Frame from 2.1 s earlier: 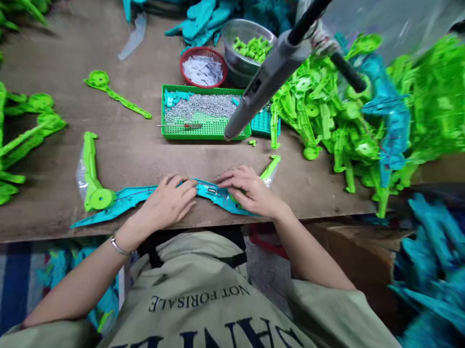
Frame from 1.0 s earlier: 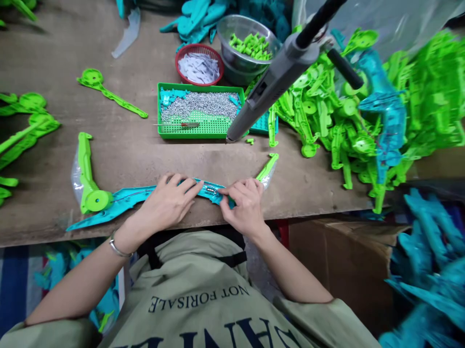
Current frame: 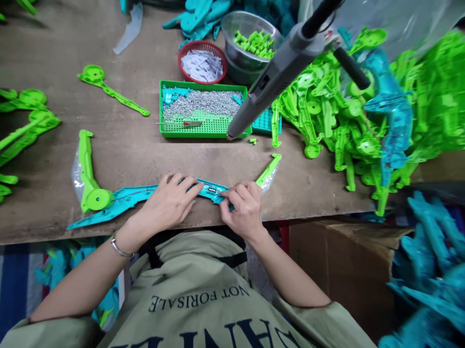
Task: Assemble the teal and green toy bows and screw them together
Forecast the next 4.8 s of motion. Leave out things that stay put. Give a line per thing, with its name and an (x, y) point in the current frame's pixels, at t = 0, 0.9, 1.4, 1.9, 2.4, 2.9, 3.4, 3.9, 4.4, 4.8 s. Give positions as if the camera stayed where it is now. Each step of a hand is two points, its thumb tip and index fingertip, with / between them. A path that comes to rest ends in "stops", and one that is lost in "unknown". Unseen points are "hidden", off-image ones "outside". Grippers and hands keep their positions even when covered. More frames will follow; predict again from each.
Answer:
left hand: (193, 197)/(202, 185) (193, 197)/(202, 172) (192, 192)/(201, 183) (191, 193)/(200, 188) (191, 191)/(200, 189) (189, 189)/(200, 188) (193, 187)/(200, 186) (191, 187)/(203, 185) (191, 189)/(203, 185) (190, 187)/(206, 178)
right hand: (226, 195)/(221, 196) (226, 195)/(223, 200) (229, 198)/(226, 203) (230, 197)/(226, 202) (230, 196)/(226, 202) (230, 197)/(225, 202) (229, 198)/(224, 201) (235, 197)/(223, 198) (233, 194)/(222, 192) (225, 190)/(221, 190)

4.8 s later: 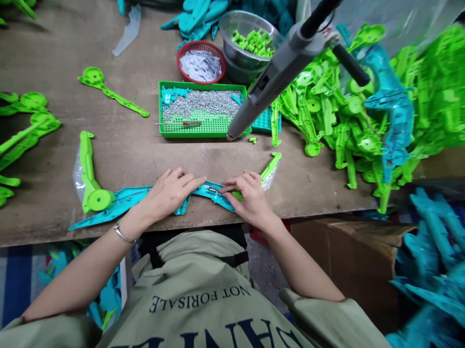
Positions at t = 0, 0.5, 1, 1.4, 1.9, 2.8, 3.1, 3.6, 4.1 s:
left hand: (190, 187)/(206, 178) (189, 185)/(205, 169) (183, 187)/(186, 175) (184, 186)/(188, 187) (183, 184)/(186, 179) (187, 208)/(196, 196) (195, 206)/(196, 189) (199, 202)/(199, 187) (193, 200)/(201, 187)
right hand: (225, 190)/(221, 190) (225, 188)/(217, 189) (197, 187)/(195, 189) (198, 186)/(195, 189) (198, 187)/(195, 188) (203, 189)/(195, 189) (205, 189)/(196, 189) (226, 184)/(217, 186) (284, 32)/(279, 29)

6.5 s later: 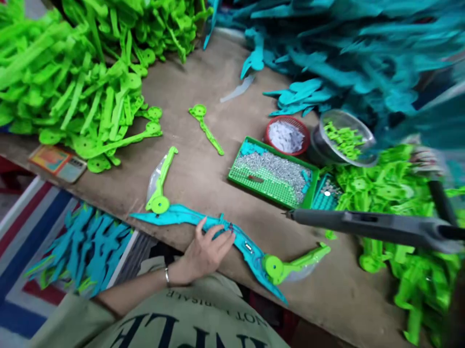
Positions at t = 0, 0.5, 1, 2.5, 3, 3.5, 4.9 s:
teal bow cover half: hidden hidden (410, 347) (221, 219) (214, 220) (217, 240) (196, 221)
small green peg: (331, 235) (331, 235) (331, 235) (331, 235) (331, 235) hidden (234, 154)
left hand: (224, 244)/(233, 235) (223, 250)/(234, 240) (199, 243)/(204, 233) (231, 208)/(244, 219) (223, 213)/(236, 224) (225, 237)/(233, 236) (206, 228)/(210, 210)

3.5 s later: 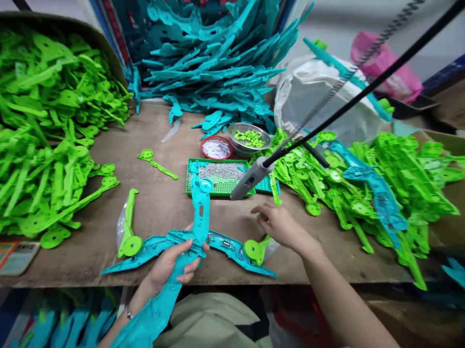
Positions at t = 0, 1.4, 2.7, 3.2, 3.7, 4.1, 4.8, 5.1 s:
teal bow cover half: (192, 246) (170, 240) (170, 219) (179, 209) (178, 213) (177, 212) stops
small green peg: hidden (181, 173) (164, 159) (175, 153) (173, 154) (171, 156) (170, 153) (168, 151)
small green peg: hidden hidden hidden (172, 272) (152, 305) (160, 306) (175, 300) (172, 303)
left hand: (195, 238)/(205, 237) (178, 240)/(182, 226) (178, 205)/(188, 210) (185, 199)/(192, 204) (185, 200)/(188, 206) (184, 202)/(181, 203) (185, 201)/(179, 199) (185, 200)/(183, 200)
right hand: (258, 215)/(250, 213) (253, 184)/(250, 177) unknown

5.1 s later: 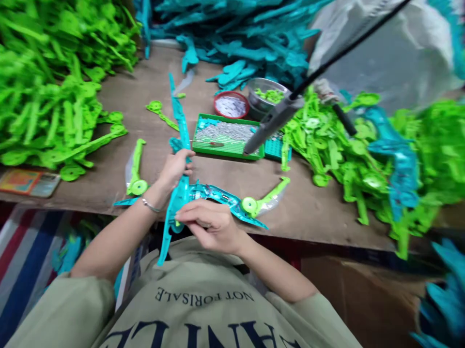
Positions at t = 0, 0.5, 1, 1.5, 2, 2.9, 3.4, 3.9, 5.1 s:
teal bow half with green limbs: (196, 192) (196, 192) (196, 192) (196, 192) (196, 192) (196, 192) (196, 192) (199, 193) (206, 194)
teal bow cover half: (183, 159) (131, 141) (195, 169) (228, 158) (230, 172) (260, 185) (258, 178) (228, 177) (213, 181)
small green peg: (180, 95) (174, 22) hidden hidden hidden hidden hidden hidden hidden
left hand: (195, 151)/(192, 151) (151, 155)/(149, 123) (194, 157)/(203, 153) (196, 190)/(218, 184) (167, 216)/(181, 212) unknown
right hand: (188, 220)/(172, 224) (328, 166)/(333, 163) (252, 205)/(247, 170) (245, 189)/(242, 164) (244, 196)/(242, 174) (270, 208)/(271, 189) (270, 201)/(270, 183) (245, 194)/(245, 176) (236, 198)/(231, 178)

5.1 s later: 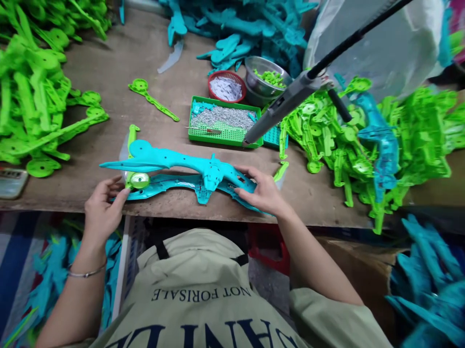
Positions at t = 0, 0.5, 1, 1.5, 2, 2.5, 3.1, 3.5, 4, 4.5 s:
teal bow half with green limbs: (204, 186) (202, 188) (202, 190) (199, 189) (204, 190) (208, 185) (206, 185) (207, 185) (208, 183) (215, 184)
teal bow cover half: (212, 172) (208, 180) (203, 183) (200, 184) (205, 185) (210, 180) (206, 182) (207, 182) (208, 179) (216, 181)
left hand: (130, 187)/(122, 178) (120, 190)/(121, 175) (116, 191)/(120, 177) (149, 165)/(155, 155) (203, 184)/(206, 175) (209, 186)/(204, 176) (208, 189)/(206, 179) (218, 187)/(210, 173) (260, 200)/(243, 195) (267, 204)/(246, 200)
right hand: (237, 189)/(231, 168) (231, 191)/(226, 174) (228, 190)/(224, 176) (225, 198)/(224, 188) (208, 195)/(203, 197) (206, 189)/(202, 188) (238, 186)/(234, 183) (231, 191)/(229, 189) (236, 190)/(232, 190) (258, 210)/(250, 204)

